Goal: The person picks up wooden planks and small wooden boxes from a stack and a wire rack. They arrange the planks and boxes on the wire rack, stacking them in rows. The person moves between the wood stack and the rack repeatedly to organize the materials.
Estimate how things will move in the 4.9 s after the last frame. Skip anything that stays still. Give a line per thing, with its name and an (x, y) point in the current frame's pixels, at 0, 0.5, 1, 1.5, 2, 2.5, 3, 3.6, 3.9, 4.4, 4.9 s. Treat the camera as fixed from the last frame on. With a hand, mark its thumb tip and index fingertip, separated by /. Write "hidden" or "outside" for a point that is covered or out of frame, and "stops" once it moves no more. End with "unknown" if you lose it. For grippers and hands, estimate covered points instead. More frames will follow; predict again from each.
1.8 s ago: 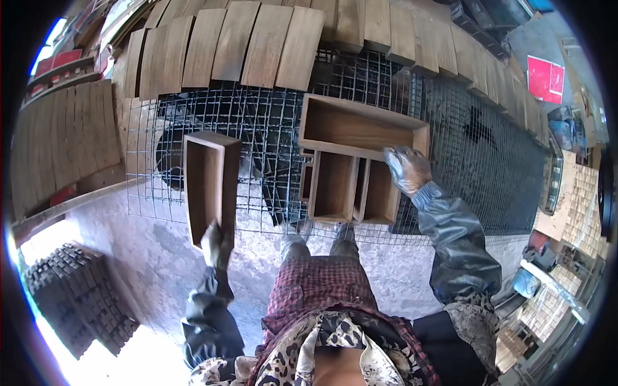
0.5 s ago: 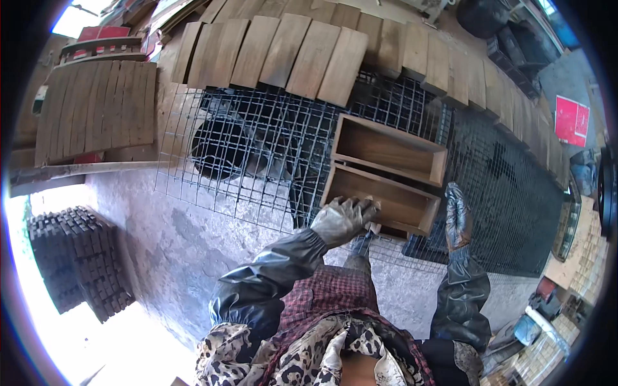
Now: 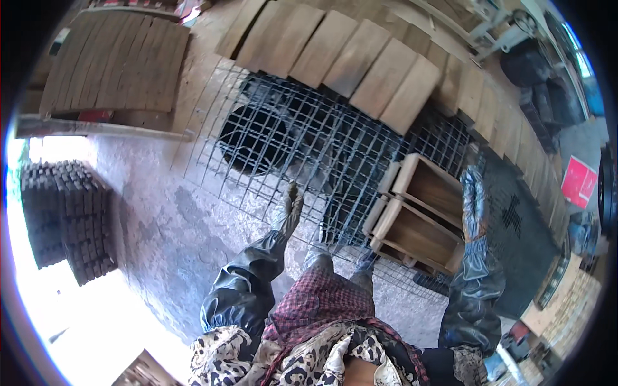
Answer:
open wooden box: (239, 27) (239, 27) (239, 27) (239, 27) (239, 27) (246, 28) (240, 25) (182, 122) (211, 139) (242, 131) (238, 121)
open wooden box: (264, 36) (264, 36) (264, 36) (264, 36) (264, 36) (264, 36) (263, 36) (210, 136) (246, 149) (276, 140) (280, 143)
open wooden box: (293, 40) (293, 40) (293, 40) (293, 40) (293, 40) (293, 40) (290, 40) (246, 145) (279, 165) (301, 151) (301, 151)
open wooden box: (323, 49) (323, 49) (323, 49) (323, 49) (323, 49) (323, 49) (321, 45) (293, 156) (317, 181) (340, 172) (348, 175)
left hand: (299, 199)/(291, 184) (231, 265)/(225, 262) (257, 233)/(259, 225) (211, 188)/(215, 179) (210, 64)/(207, 58) (227, 39)/(225, 42) (222, 34)/(224, 43) (165, 115)/(174, 130) (201, 98)/(209, 119) (229, 155)/(222, 136) (244, 156)/(250, 133)
right hand: (471, 187)/(472, 170) (479, 221)/(483, 200) (415, 363)/(431, 353) (363, 299)/(372, 286) (330, 120)/(334, 116) (332, 101)/(337, 100) (328, 82)/(330, 80) (314, 185)/(320, 183) (354, 182)/(350, 177) (305, 192)/(324, 192) (318, 193)/(326, 201)

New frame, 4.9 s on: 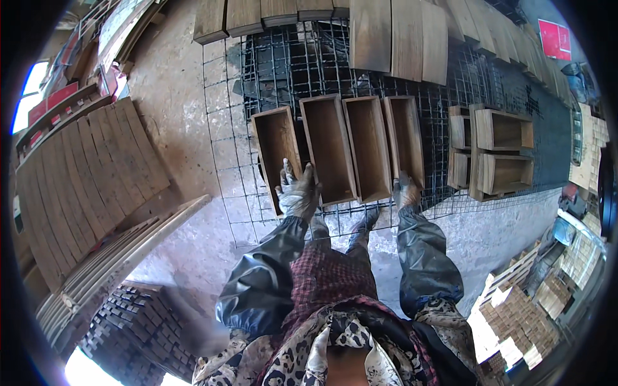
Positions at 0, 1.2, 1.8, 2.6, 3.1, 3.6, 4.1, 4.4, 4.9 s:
open wooden box: (277, 157) (232, 169) (321, 165) (501, 110) (547, 130) (533, 126) (536, 135) stops
open wooden box: (328, 150) (277, 182) (350, 184) (485, 160) (529, 179) (532, 179) stops
open wooden box: (368, 149) (411, 166) (505, 148) (491, 144) stops
open wooden box: (405, 143) (466, 148) (533, 151) (521, 148) (531, 113) stops
left hand: (314, 189)/(306, 163) (248, 203)/(250, 206) (346, 218)/(338, 216) (485, 186)/(494, 172) (533, 169)/(536, 161) (524, 161)/(524, 144) (429, 84)/(412, 61) (351, 62)/(331, 51) (354, 47)/(341, 41)
right hand: (394, 176)/(400, 177) (440, 198)/(451, 195) (517, 171)/(520, 174) (530, 185)/(531, 181) (534, 213)/(533, 206) (541, 213)/(548, 202) (477, 183)/(489, 162) (439, 79)/(451, 82) (441, 75)/(440, 76)

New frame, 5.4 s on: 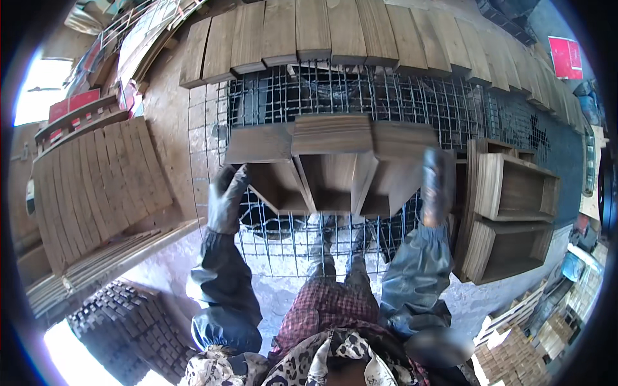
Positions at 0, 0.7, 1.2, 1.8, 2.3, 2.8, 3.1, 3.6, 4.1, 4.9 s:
open wooden box: (268, 172) (282, 195) (287, 194) (284, 212) (533, 234) (525, 217) stops
open wooden box: (331, 164) (328, 192) (329, 187) (340, 198) (575, 252) (558, 224) stops
open wooden box: (396, 172) (378, 190) stops
left hand: (243, 167)/(247, 164) (289, 243)/(275, 227) (274, 272)/(266, 255) (234, 258)/(233, 245) (254, 265)/(251, 251) (266, 291)/(261, 278) (270, 301)/(268, 288) (203, 299)/(198, 289) (164, 270)/(157, 259) (163, 159)/(167, 146)
right hand: (436, 161)/(432, 150) (358, 218)/(368, 200) (299, 212)/(312, 195) (318, 235)/(332, 233) (539, 261)/(541, 269) (529, 217)/(543, 203) (534, 220)/(553, 209) (311, 282)/(315, 280) (240, 283)/(233, 268) (237, 222)/(245, 204)

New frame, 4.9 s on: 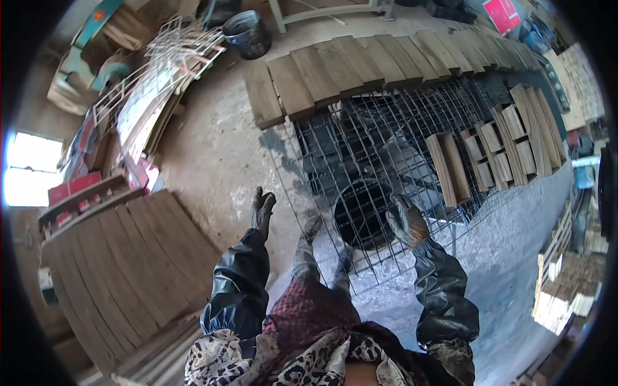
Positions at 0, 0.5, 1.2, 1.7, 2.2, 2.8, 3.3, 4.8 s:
open wooden box: (263, 95) (263, 95) (256, 95) (259, 99) (265, 130) (324, 157) stops
open wooden box: (291, 86) (291, 86) (283, 90) (283, 96) (308, 145) (354, 166) stops
open wooden box: (316, 74) (316, 74) (310, 80) (311, 93) (355, 168) (365, 175) stops
open wooden box: (338, 68) (338, 68) (329, 68) (341, 80) (413, 159) (413, 184) (405, 189) (405, 189)
open wooden box: (359, 61) (359, 61) (359, 61) (359, 61) (359, 61) (359, 61) (358, 64) (303, 55)
left hand: (271, 197)/(260, 189) (250, 124)/(244, 126) (252, 118)/(253, 117) (231, 133)/(233, 126) (225, 122)/(244, 132) (308, 139)/(310, 139) (264, 177)/(266, 178) (251, 186)/(257, 188)
right hand: (391, 216)/(396, 197) (364, 135)/(367, 127) (357, 89)/(363, 90) (351, 97)/(360, 96) (429, 174)/(428, 172) (402, 172)/(411, 161) (372, 85)/(369, 94) (305, 79)/(320, 66)

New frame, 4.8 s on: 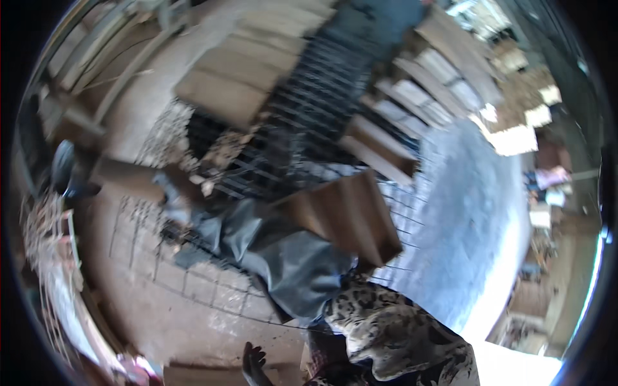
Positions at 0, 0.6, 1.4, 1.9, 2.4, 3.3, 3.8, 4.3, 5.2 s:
open wooden box: (380, 150) (380, 150) (380, 150) (380, 150) (389, 156) (548, 132) (497, 69) (488, 62) (488, 62)
open wooden box: (140, 179) (479, 224) (495, 260) (538, 144) (531, 62) (457, 18) (495, 22) (468, 18) (441, 29)
left hand: (249, 356)/(250, 344) (318, 318)/(304, 298) (438, 260)/(431, 245) (414, 191)/(407, 170) (413, 187)/(409, 181) (542, 184)/(543, 176) (513, 102)/(511, 92) (473, 35)/(439, 33) (425, 193)/(414, 202)
right hand: (170, 207)/(170, 175) (453, 264)/(475, 236) (490, 280)/(499, 271) (529, 180)/(541, 171) (525, 94)/(537, 82) (458, 24)/(454, 13) (510, 34)/(505, 28) (477, 16)/(467, 11) (446, 73)/(442, 76)

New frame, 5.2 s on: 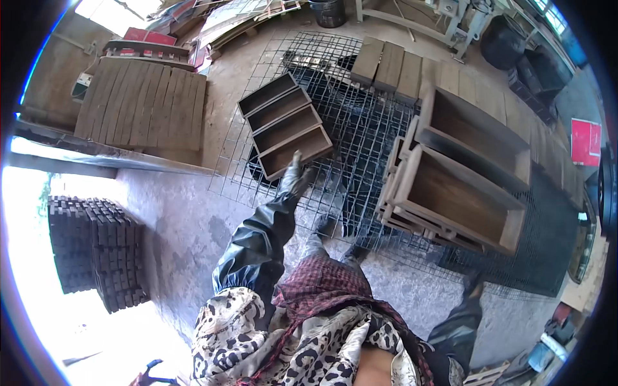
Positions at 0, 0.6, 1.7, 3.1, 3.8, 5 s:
open wooden box: (267, 95) (267, 95) (267, 95) (267, 95) (267, 95) (496, 39)
open wooden box: (278, 111) (278, 111) (278, 111) (278, 111) (278, 111) (483, 132)
open wooden box: (287, 130) (287, 134) (470, 126) (473, 155) (459, 179) (459, 179)
open wooden box: (295, 152) (300, 159) (514, 180) (518, 183) (516, 200) (516, 200)
left hand: (308, 169)/(299, 151) (281, 156)/(277, 154) (502, 187)/(487, 168) (439, 225)/(459, 213) (273, 130)/(274, 113) (428, 63)/(438, 42)
right hand: (474, 272)/(469, 270) (395, 309)/(393, 308) (403, 290)/(404, 282) (496, 252)/(507, 236) (433, 305)/(439, 300) (398, 288)/(395, 283)

